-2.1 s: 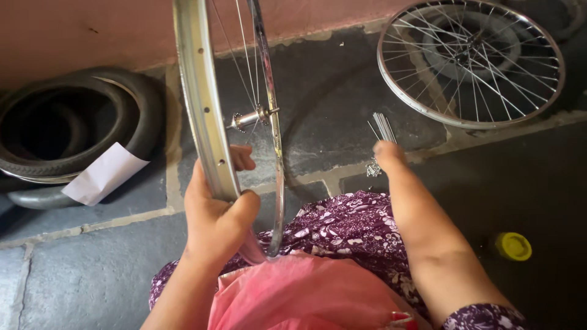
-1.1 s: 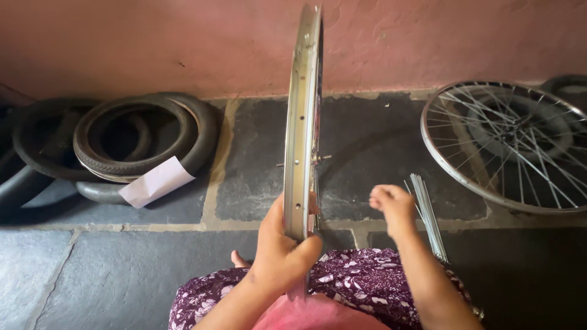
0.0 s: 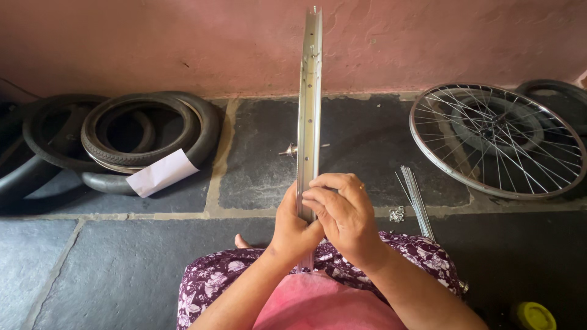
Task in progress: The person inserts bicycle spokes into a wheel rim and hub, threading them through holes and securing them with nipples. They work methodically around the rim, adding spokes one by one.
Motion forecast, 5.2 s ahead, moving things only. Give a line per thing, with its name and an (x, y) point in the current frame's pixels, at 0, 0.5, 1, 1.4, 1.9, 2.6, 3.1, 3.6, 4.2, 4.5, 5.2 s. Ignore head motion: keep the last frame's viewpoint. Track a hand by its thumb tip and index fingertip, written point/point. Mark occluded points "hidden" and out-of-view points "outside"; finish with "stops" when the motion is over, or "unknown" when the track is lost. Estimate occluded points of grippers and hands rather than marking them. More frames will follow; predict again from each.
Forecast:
partly spoked silver wheel rim with hub: (309, 142) (310, 147) (315, 152) (318, 147) (315, 150) (311, 155) (310, 163) (309, 173) (308, 164) (312, 142) (326, 171)
left hand: (324, 213)/(314, 179) (326, 213)/(317, 187) (329, 222)/(318, 193) (333, 220)/(323, 194) (327, 222)/(323, 196) (323, 225)/(319, 203) (326, 232)/(316, 205) (307, 258)/(312, 233) (305, 222)/(307, 189) (310, 205)/(298, 192) (333, 216)/(323, 201)
right hand: (308, 203)/(310, 195) (308, 204)/(311, 199) (304, 218)/(306, 208) (312, 215)/(311, 206) (308, 216)/(308, 210) (304, 225)/(306, 213) (311, 229)/(313, 224) (323, 186)/(330, 187) (327, 184)/(331, 187) (325, 192)/(324, 198) (340, 194)/(339, 200)

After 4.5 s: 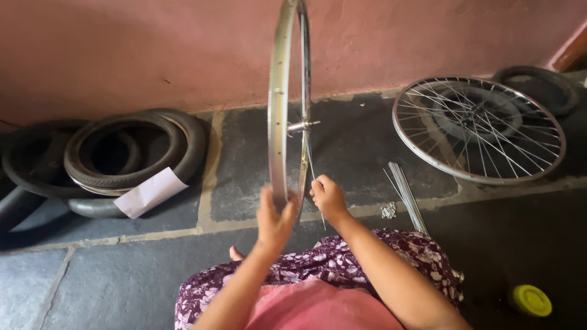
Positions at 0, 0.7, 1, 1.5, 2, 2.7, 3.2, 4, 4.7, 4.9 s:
partly spoked silver wheel rim with hub: (291, 126) (304, 148) (296, 161) (286, 164) (283, 166) (304, 131) (312, 125) (289, 190) (278, 208) (284, 207)
left hand: (295, 194)/(282, 181) (316, 197)/(305, 182) (308, 218)/(294, 213) (303, 223)/(286, 222) (299, 242)/(296, 216) (293, 160)/(294, 148) (308, 165)/(307, 153) (305, 249)/(300, 225) (303, 291)/(289, 263) (307, 292)/(299, 261)
right hand: (313, 182)/(313, 188) (326, 179)/(326, 185) (308, 182)/(305, 189) (303, 183)/(294, 186) (296, 196)/(287, 198) (382, 185)/(383, 184) (386, 184)/(387, 184) (298, 253)/(293, 247) (275, 328)/(265, 322) (268, 321)/(271, 311)

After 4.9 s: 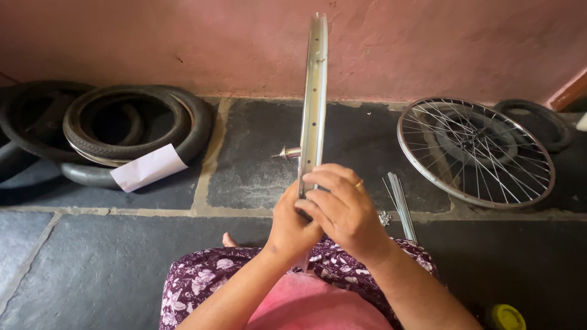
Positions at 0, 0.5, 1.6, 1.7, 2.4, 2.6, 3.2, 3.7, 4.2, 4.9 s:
partly spoked silver wheel rim with hub: (313, 142) (317, 139) (319, 140) (318, 138) (321, 133) (320, 135) (321, 136) (326, 138) (320, 133) (324, 139)
left hand: (321, 208)/(318, 186) (327, 201)/(322, 179) (327, 192)/(329, 174) (326, 196)/(327, 177) (331, 191)/(329, 173) (332, 192)/(329, 175) (329, 190)/(326, 179) (330, 193)/(327, 181) (335, 185)/(325, 174) (320, 182)/(322, 169)
right hand: (301, 205)/(307, 193) (310, 198)/(316, 190) (309, 192)/(319, 184) (311, 196)/(322, 185) (323, 188)/(324, 179) (320, 188)/(323, 180) (315, 190)/(321, 183) (320, 187)/(326, 183) (321, 182)/(319, 173) (421, 236)/(419, 224)

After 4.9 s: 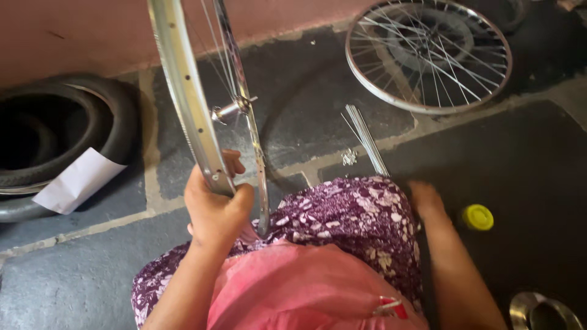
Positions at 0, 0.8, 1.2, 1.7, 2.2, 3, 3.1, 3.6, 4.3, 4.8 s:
partly spoked silver wheel rim with hub: (220, 113) (227, 112) (217, 131) (205, 128) (220, 125) (228, 128) (227, 129) (232, 126) (236, 125) (239, 125)
bare chrome bicycle hub: hidden (386, 165) (338, 280) (304, 217) (306, 206) (316, 202) (293, 190) (317, 189) (310, 187) (333, 176)
left hand: (240, 183)/(234, 163) (263, 174)/(250, 158) (271, 188)/(258, 174) (276, 174)/(256, 169) (278, 172)/(263, 165) (278, 176)/(266, 168) (279, 171)/(266, 166) (279, 173)/(268, 163) (278, 172)/(269, 164) (278, 169)/(271, 157)
right hand: (406, 184)/(401, 170) (377, 177)/(386, 154) (398, 285)/(382, 203) (283, 222)/(336, 201) (279, 206)/(320, 184) (289, 204)/(331, 184) (279, 199)/(318, 178) (296, 194)/(343, 169) (290, 192)/(323, 173) (318, 180)/(358, 159)

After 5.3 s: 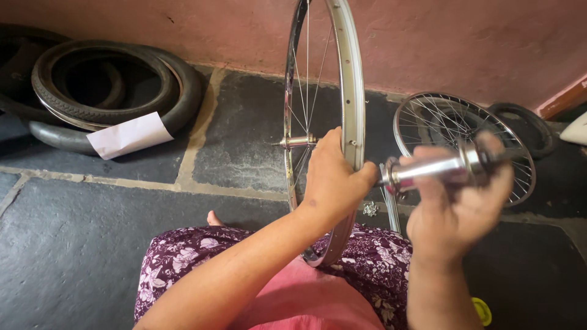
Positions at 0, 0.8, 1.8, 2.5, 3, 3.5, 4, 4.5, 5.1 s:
partly spoked silver wheel rim with hub: (321, 136) (321, 132) (326, 125) (313, 116) (317, 110) (316, 117) (304, 113) (300, 92) (304, 123)
bare chrome bicycle hub: (436, 170) (390, 110) (425, 137) hidden hidden (421, 268) stops
left hand: (368, 163)/(352, 145) (362, 161)/(354, 133) (360, 155)/(352, 127) (275, 125)/(291, 88) (281, 124)/(298, 87) (299, 131)/(308, 102) (300, 141)/(304, 117) (294, 117)/(284, 88) (294, 184)/(302, 154)
right hand: (421, 176)/(481, 143) (374, 121)/(432, 83) (414, 146)/(490, 120) (428, 277)/(449, 260) (427, 280)/(450, 261) (333, 162)/(333, 158) (312, 130)/(317, 137) (308, 151)/(302, 146) (320, 179)/(317, 180)

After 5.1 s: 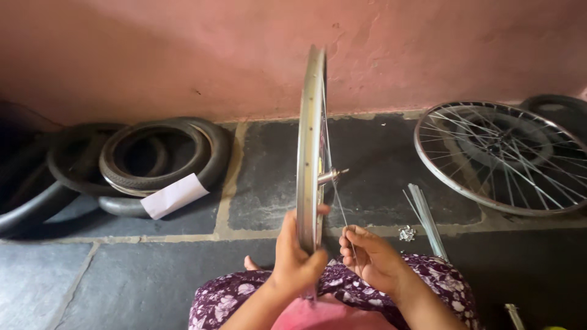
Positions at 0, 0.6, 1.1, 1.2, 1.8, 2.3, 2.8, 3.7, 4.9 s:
partly spoked silver wheel rim with hub: (314, 174) (323, 182) (319, 181) (319, 180) (319, 176) (309, 155) (317, 162) (297, 151) (303, 130)
left hand: (314, 249)/(316, 212) (324, 273)/(315, 224) (319, 272)/(319, 222) (320, 270)/(319, 222) (318, 244)/(318, 207) (284, 202)/(282, 167) (310, 256)/(305, 218) (291, 214)/(285, 180) (307, 197)/(306, 167)
right hand: (350, 232)/(346, 234) (332, 198)/(326, 199) (327, 201)/(319, 202) (325, 203)/(319, 206) (330, 206)/(323, 214) (381, 211)/(380, 212) (374, 214)/(374, 213) (370, 218)/(370, 218) (397, 211)/(397, 203)

